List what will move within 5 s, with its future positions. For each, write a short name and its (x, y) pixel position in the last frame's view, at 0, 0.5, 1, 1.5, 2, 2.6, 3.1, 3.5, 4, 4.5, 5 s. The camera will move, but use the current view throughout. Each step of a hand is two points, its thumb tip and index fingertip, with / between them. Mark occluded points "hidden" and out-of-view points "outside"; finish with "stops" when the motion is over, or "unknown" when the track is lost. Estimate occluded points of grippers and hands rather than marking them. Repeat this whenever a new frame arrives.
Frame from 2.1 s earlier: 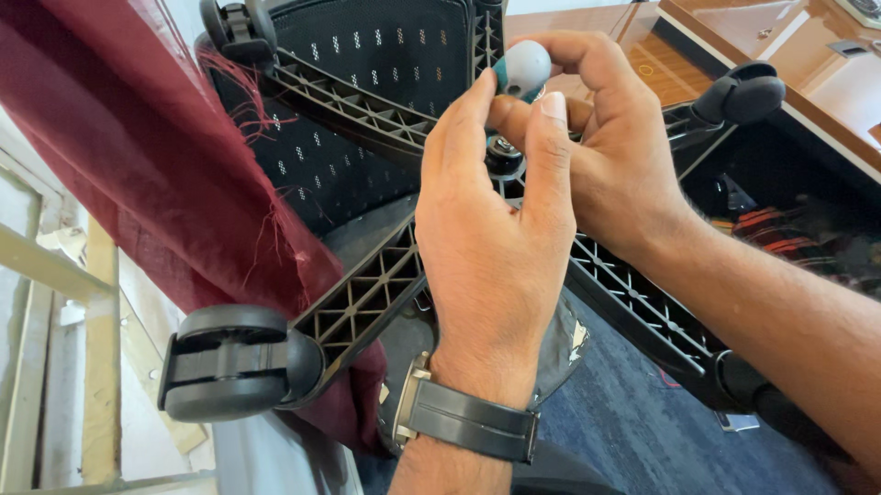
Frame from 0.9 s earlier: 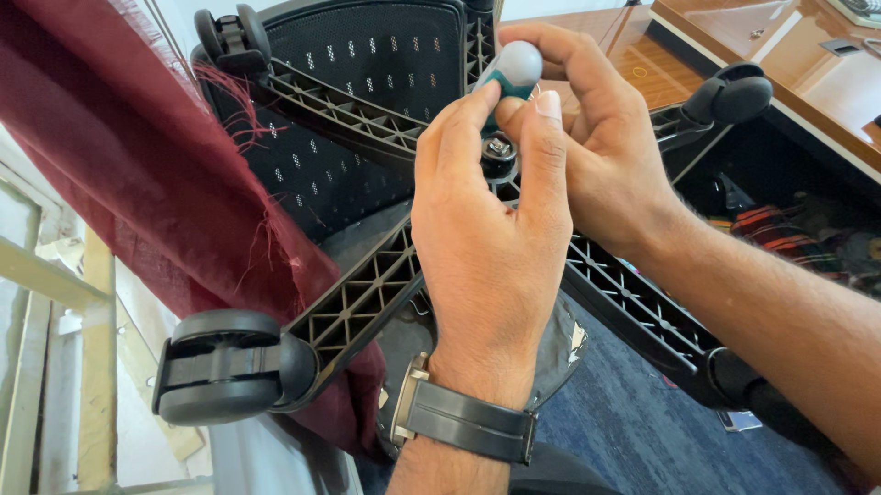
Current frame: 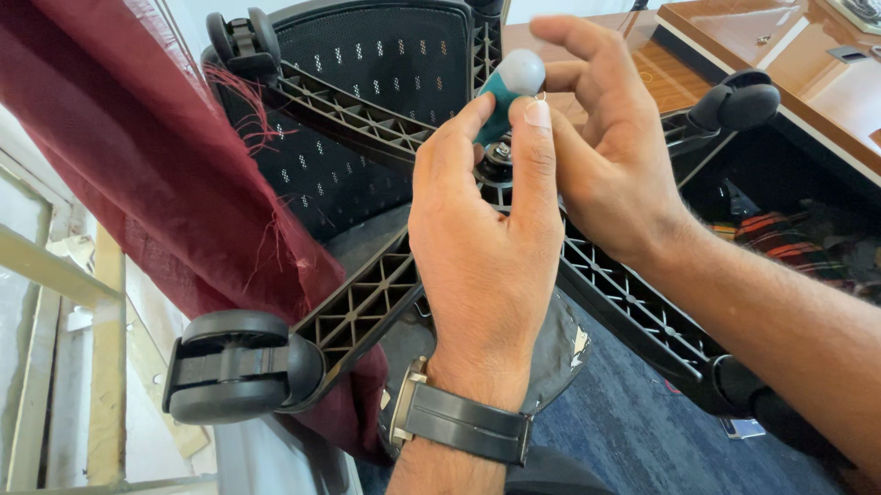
left hand: (539, 112)/(491, 102) (541, 118)/(502, 97) (524, 120)/(482, 102) (524, 119)/(473, 99) (539, 120)/(479, 102) (548, 116)/(484, 97) (541, 119)/(489, 102) (541, 121)/(490, 104) (549, 106)/(488, 95) (553, 105)/(496, 86) (558, 109)/(503, 94)
right hand: (531, 117)/(546, 41) (519, 98)/(545, 68) (504, 122)/(500, 64) (501, 127)/(517, 42) (508, 133)/(513, 61) (494, 125)/(494, 64) (548, 93)/(517, 70) (546, 86)/(522, 63) (510, 102)/(541, 72) (516, 111)/(515, 67) (520, 110)/(528, 65)

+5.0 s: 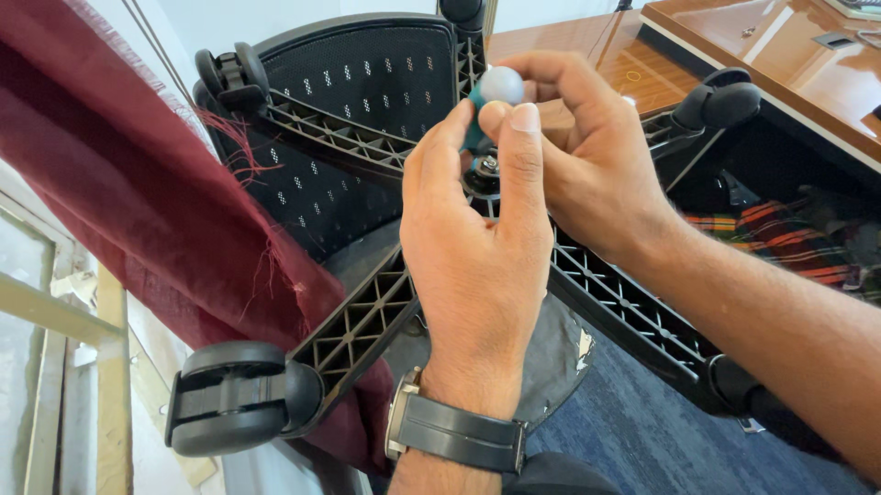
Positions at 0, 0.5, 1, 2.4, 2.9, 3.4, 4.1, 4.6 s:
left hand: (525, 127)/(477, 112) (535, 127)/(477, 110) (532, 126)/(478, 118) (527, 116)/(490, 107) (534, 122)/(488, 109) (543, 123)/(496, 110) (535, 124)/(476, 106) (537, 125)/(492, 111)
right hand: (497, 124)/(503, 79) (493, 108)/(519, 67) (495, 114)/(499, 72) (519, 124)/(512, 91) (526, 113)/(521, 98) (524, 103)/(526, 86) (524, 128)/(516, 74) (507, 126)/(508, 77)

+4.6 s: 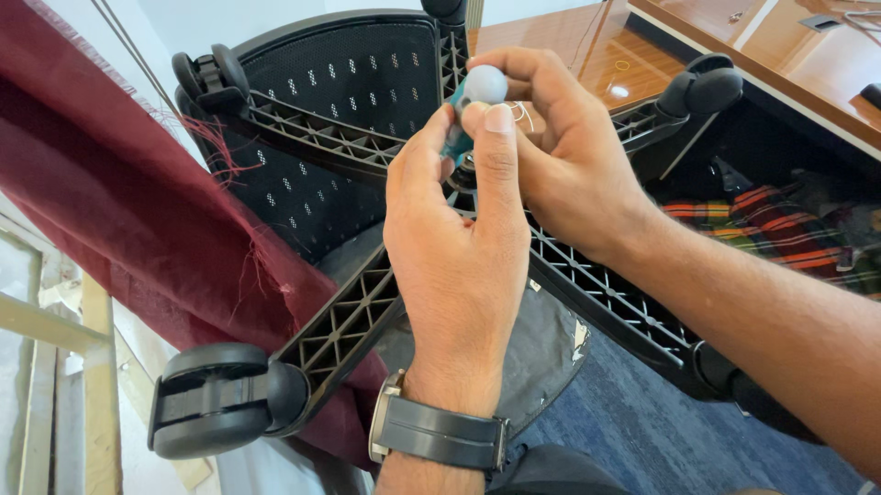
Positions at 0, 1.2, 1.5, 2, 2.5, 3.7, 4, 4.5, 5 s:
teal and gray screwdriver: (474, 99) (456, 109) (464, 107) (454, 106) (459, 109) (452, 110) (450, 110) (457, 94) (453, 91)
left hand: (499, 117)/(460, 105) (482, 112)/(447, 98) (510, 91)/(464, 65) (480, 77)/(441, 70) (483, 94)/(436, 72) (490, 74)/(469, 52) (476, 102)/(432, 78) (495, 91)/(446, 68) (485, 81)/(432, 51)
right hand: (477, 120)/(477, 70) (478, 131)/(475, 89) (454, 148)/(472, 60) (440, 153)/(469, 103) (446, 177)/(454, 126) (454, 164)/(459, 105) (433, 160)/(447, 102) (450, 163)/(450, 126) (443, 179)/(442, 105)

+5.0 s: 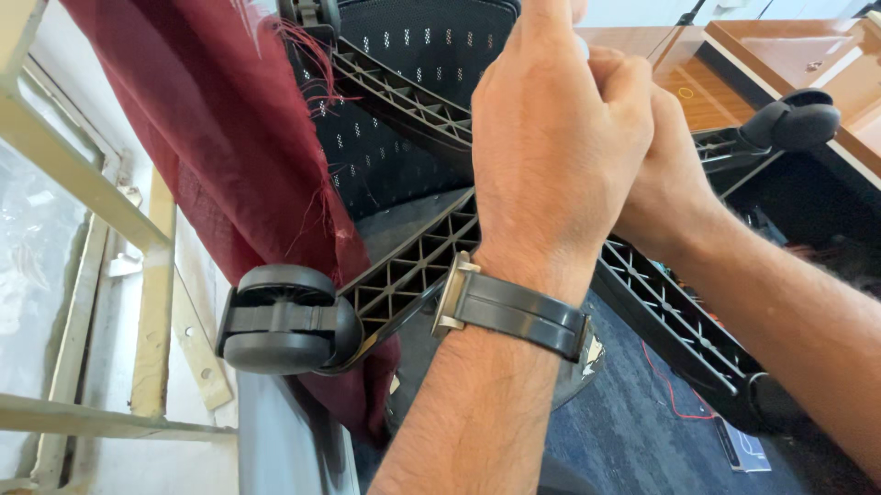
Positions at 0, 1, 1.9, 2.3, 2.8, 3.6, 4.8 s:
teal and gray screwdriver: (582, 49) (574, 63) (571, 78) (577, 67) (560, 72) (571, 67) (580, 65)
left hand: (627, 40)/outside (615, 48)/(552, 9) (622, 64)/(557, 26) (625, 58)/(563, 23) (598, 54)/(552, 5) (614, 46)/outside (623, 67)/outside
right hand: (543, 140)/(557, 67) (544, 123)/(575, 53) (538, 138)/(561, 72) (548, 119)/(582, 71) (538, 138)/(554, 84) (538, 126)/(564, 80) (562, 116)/(574, 65)

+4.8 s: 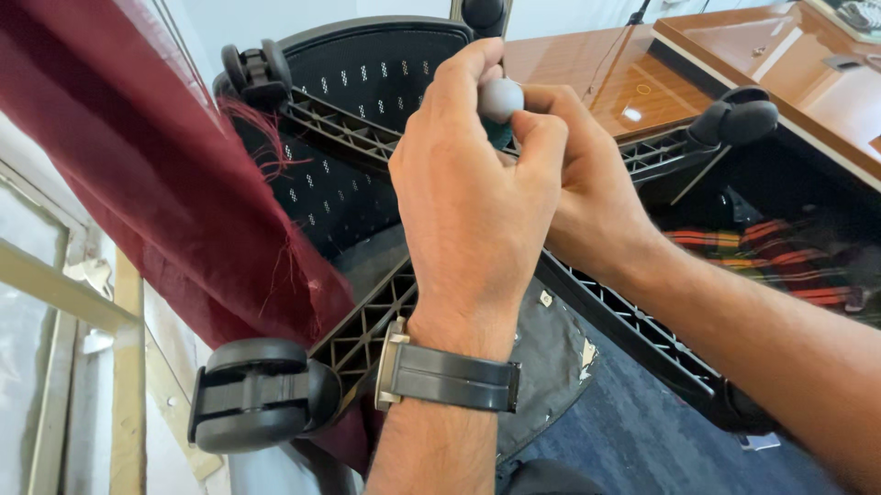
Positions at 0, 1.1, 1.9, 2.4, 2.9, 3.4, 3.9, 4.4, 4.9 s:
teal and gray screwdriver: (498, 109) (508, 112) (496, 114) (503, 110) (503, 106) (490, 113) (507, 107) (507, 113) (516, 112)
left hand: (533, 111)/(490, 49) (536, 110)/(505, 72) (534, 102)/(480, 54) (531, 114)/(487, 76) (556, 104)/(508, 49) (529, 97)/(486, 51) (536, 109)/(505, 67) (530, 103)/(505, 93) (558, 117)/(503, 95)
right hand: (492, 154)/(499, 105) (498, 162)/(500, 94) (491, 170)/(495, 114) (510, 153)/(512, 97) (505, 158)/(514, 101) (507, 145)/(498, 88) (510, 143)/(510, 81) (512, 135)/(515, 86) (500, 140)/(534, 90)

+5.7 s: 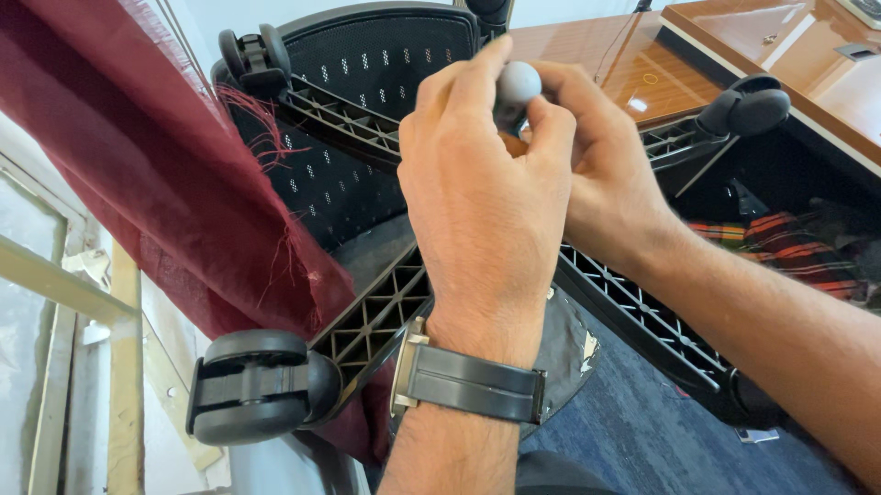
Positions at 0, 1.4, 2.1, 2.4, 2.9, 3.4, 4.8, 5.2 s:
left hand: (542, 95)/(502, 35) (564, 97)/(498, 29) (547, 89)/(490, 22) (541, 89)/(480, 31) (545, 84)/(490, 27) (552, 86)/(478, 37) (544, 92)/(486, 35) (543, 97)/(486, 29)
right hand: (503, 149)/(513, 86) (505, 152)/(504, 87) (502, 152)/(507, 105) (499, 152)/(510, 90) (498, 152)/(500, 98) (491, 151)/(500, 81) (496, 149)/(505, 89) (496, 151)/(504, 88)

